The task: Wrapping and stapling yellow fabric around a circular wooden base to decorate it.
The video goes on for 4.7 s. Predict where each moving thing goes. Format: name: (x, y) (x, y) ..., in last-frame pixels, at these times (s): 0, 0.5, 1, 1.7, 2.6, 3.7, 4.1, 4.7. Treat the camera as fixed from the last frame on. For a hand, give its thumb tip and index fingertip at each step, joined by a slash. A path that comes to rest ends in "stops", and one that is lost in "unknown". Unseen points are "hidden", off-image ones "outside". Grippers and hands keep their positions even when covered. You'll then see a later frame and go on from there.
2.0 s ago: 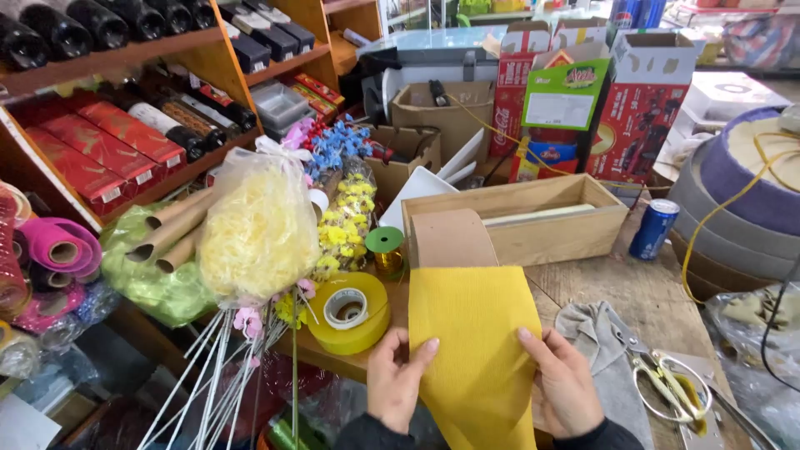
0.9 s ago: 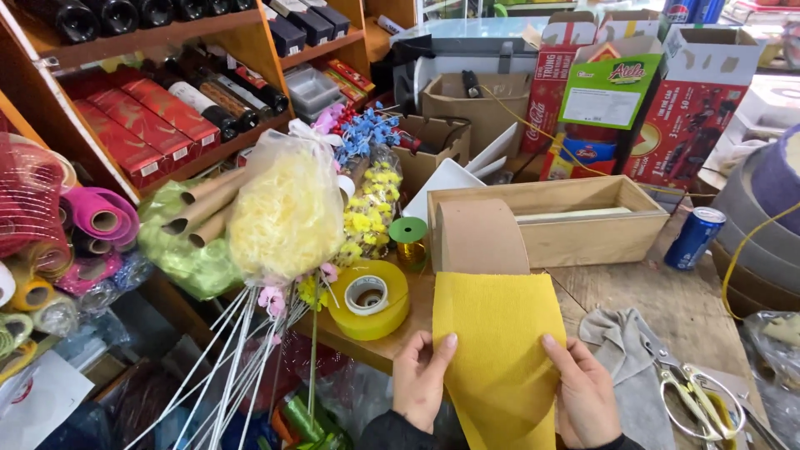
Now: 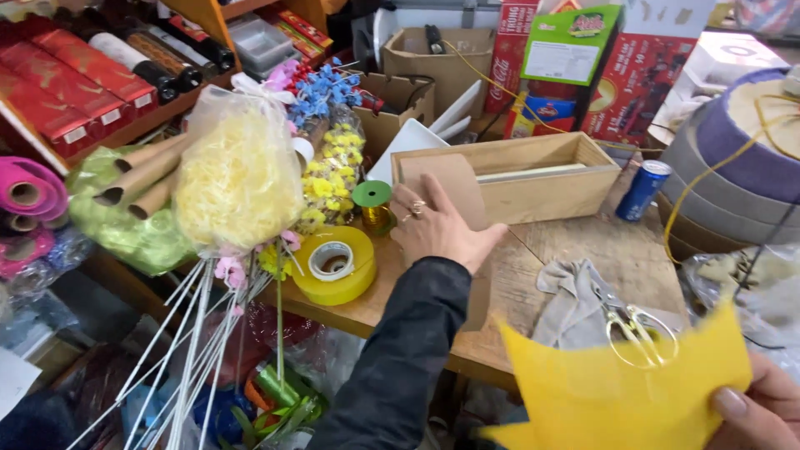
yellow fabric strip: (625, 394) (491, 407) (483, 322) (483, 303) (483, 315) (503, 332) (499, 323) (469, 300)
round wooden base with cardboard rim: (452, 231) (474, 253) (479, 221) (499, 216) (499, 216) (492, 246) (486, 244) (509, 263)
left hand: (506, 227)/(423, 176) (376, 236)/(430, 182) (420, 224)/(460, 178) (450, 235)/(441, 216) (445, 253)/(430, 234) (511, 285)/(442, 242) (527, 293)/(446, 234) (499, 275)/(460, 194)
right hand: (721, 397)/(715, 381) (545, 431)/(547, 428) (521, 298)/(536, 307) (522, 289)/(533, 295) (540, 285)/(546, 293) (536, 291)/(538, 304) (516, 293)/(518, 291) (644, 345)/(659, 333)

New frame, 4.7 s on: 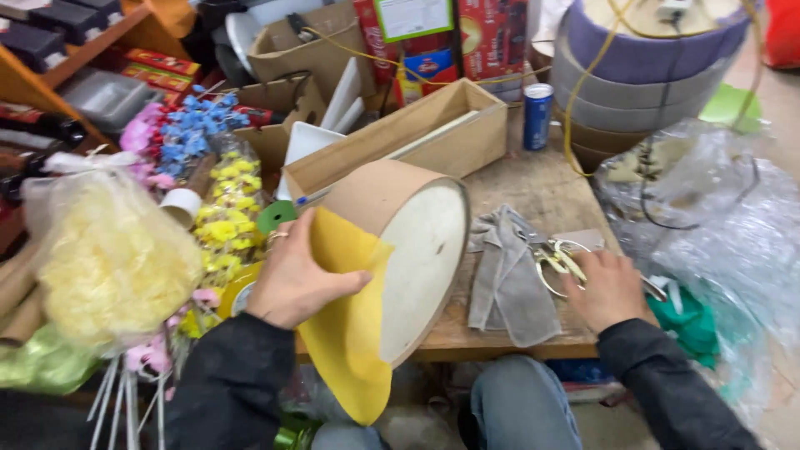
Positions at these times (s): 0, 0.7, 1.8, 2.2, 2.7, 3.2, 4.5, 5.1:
yellow fabric strip: (350, 319) (339, 313) (336, 323) (331, 328) (327, 331) (324, 329) (414, 325) (423, 297)
round wooden base with cardboard rim: (394, 256) (390, 255) (391, 257) (387, 256) (385, 254) (383, 254) (381, 254) (368, 265)
metal staple gun: (598, 256) (598, 256) (551, 282) (410, 307) (401, 301) (390, 295) (439, 215) (411, 163)
gold-handled scissors: (559, 262) (512, 236) (497, 251) stops
left hand: (367, 283)/(312, 208) (358, 283)/(300, 214) (351, 293)/(299, 217) (350, 296)/(297, 222) (346, 301)/(291, 225) (349, 303)/(291, 224) (420, 252)/(313, 245) (349, 292)/(349, 261)
right hand: (566, 275)/(576, 258) (512, 241)/(532, 266) (542, 294)/(542, 284) (444, 335)/(423, 310) (422, 322)/(417, 296) (408, 301)/(406, 287) (417, 254)/(439, 246) (403, 203)/(392, 174)

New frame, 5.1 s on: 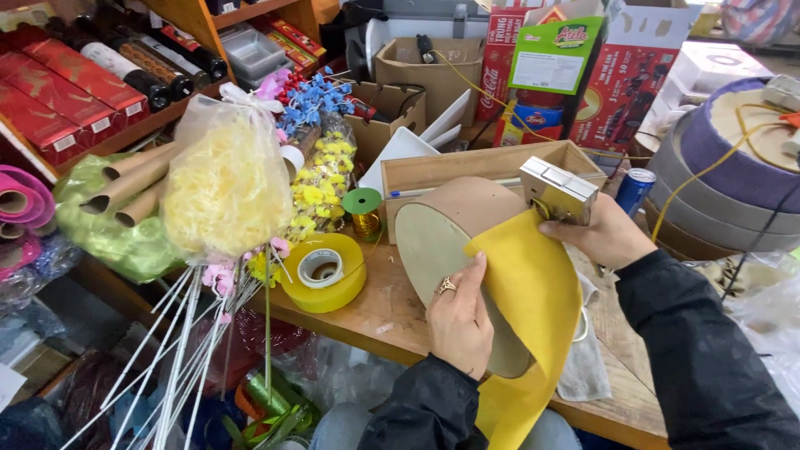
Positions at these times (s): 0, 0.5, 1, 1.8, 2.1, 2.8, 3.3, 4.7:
yellow fabric strip: (535, 312) (523, 281) (562, 252) (575, 237) (572, 240) (558, 233) (561, 234) (498, 266)
round wooden base with cardboard rim: (472, 269) (468, 258) (462, 237) (468, 244) (463, 243) (455, 242) (458, 242) (439, 256)
metal staple gun: (558, 194) (536, 177) (527, 130) (534, 294) (513, 283) (522, 266) (502, 268) (632, 345)
left hand: (472, 282)/(484, 256) (469, 249)/(471, 188) (497, 231)/(491, 193) (497, 238)/(507, 202) (485, 237)/(510, 206) (483, 239)/(504, 208) (460, 239)/(502, 205) (359, 219)/(414, 200)
right hand: (537, 225)/(535, 197) (524, 214)/(523, 177) (527, 168)/(535, 143) (514, 300)/(514, 308) (494, 289)/(517, 310) (510, 290)/(530, 286) (481, 280)/(490, 281) (619, 346)/(654, 362)

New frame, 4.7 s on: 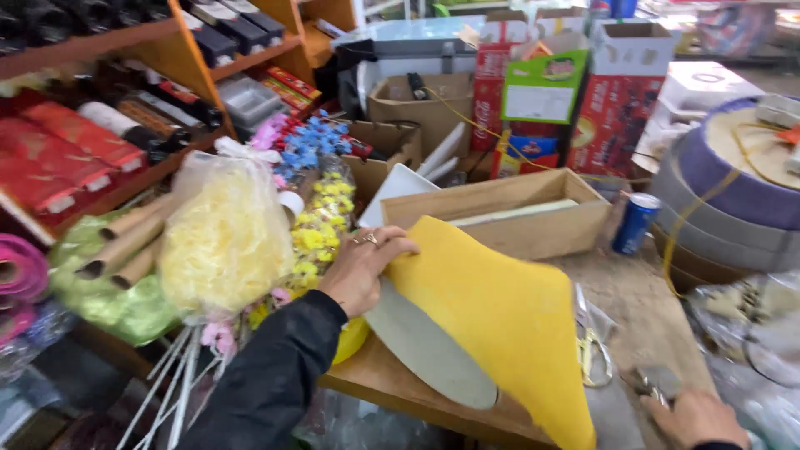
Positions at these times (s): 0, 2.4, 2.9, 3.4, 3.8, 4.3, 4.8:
yellow fabric strip: (506, 319) hidden hidden (434, 375) (434, 382) (437, 398) (438, 385)
round wooden base with cardboard rim: (444, 319) (408, 282) stops
metal staple gun: (655, 387) (673, 419) stops

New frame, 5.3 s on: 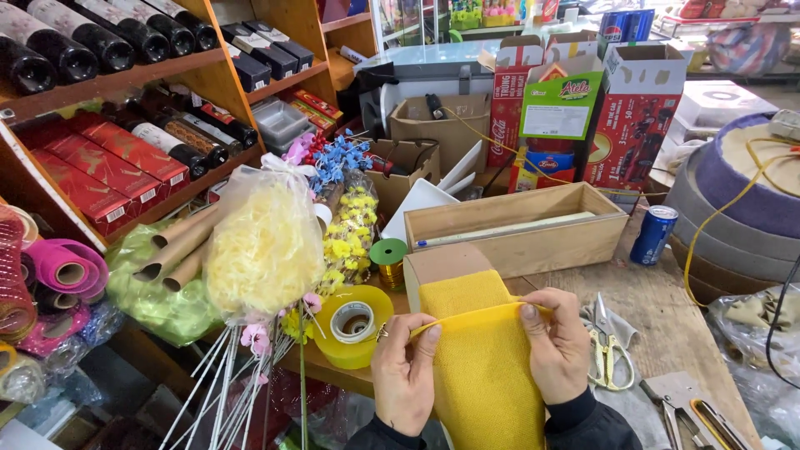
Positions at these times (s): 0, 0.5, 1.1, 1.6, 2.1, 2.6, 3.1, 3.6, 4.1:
yellow fabric strip: (481, 369) (479, 370) (478, 368) (480, 372) (478, 369) (442, 355) (453, 361) stops
round wooden base with cardboard rim: (450, 275) (450, 275) (450, 278) (458, 282) (468, 278) (515, 305) (524, 310) (518, 305) (520, 299)
metal staple gun: (694, 415) (694, 415) (694, 415) (694, 415) (694, 415) (694, 415) (694, 415) (703, 414) (515, 369)
left hand: (433, 327)/(435, 326) (425, 313)/(419, 316) (419, 318)/(420, 321) (415, 323)/(418, 319) (417, 319)/(417, 315) (488, 329)/(426, 267) (494, 323)/(435, 261) (484, 318)/(426, 259) (485, 323)/(426, 262)
right hand: (527, 309)/(524, 302) (511, 294)/(529, 281) (518, 296)/(516, 288) (512, 304)/(506, 290) (512, 308)/(507, 295) (482, 322)/(491, 302) (616, 358)/(628, 346) outside/(710, 435) (552, 411)/(527, 367)

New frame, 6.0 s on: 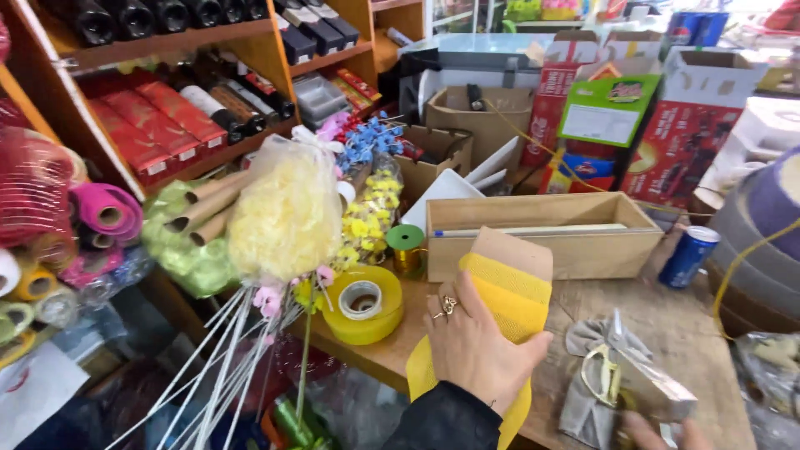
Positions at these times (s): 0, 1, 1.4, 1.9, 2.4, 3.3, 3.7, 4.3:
yellow fabric strip: (500, 325) (542, 357) (536, 342) (504, 286) (515, 293) (518, 293) (521, 292) (514, 298)
round wooden base with cardboard rim: (506, 294) (461, 344) (461, 342) (454, 330) (452, 332) (453, 330) (457, 324) (460, 327)
metal staple gun: (650, 394) (518, 253) (509, 243) (575, 332) (490, 356) (493, 356) (489, 350) (540, 403)
left hand: (547, 336)/(461, 272) (448, 315)/(450, 312) (455, 306)/(471, 280) (471, 311)/(478, 289) (465, 309)/(493, 288) (475, 314)/(494, 288) (449, 329)/(495, 286) (461, 337)/(482, 285)
right hand: (619, 410)/(638, 393) (521, 284)/(523, 250) (505, 271)/(520, 243) (550, 366)/(563, 339) (479, 381)/(501, 367) (479, 379)/(501, 375) (475, 372)/(492, 363) (521, 427)/(542, 381)

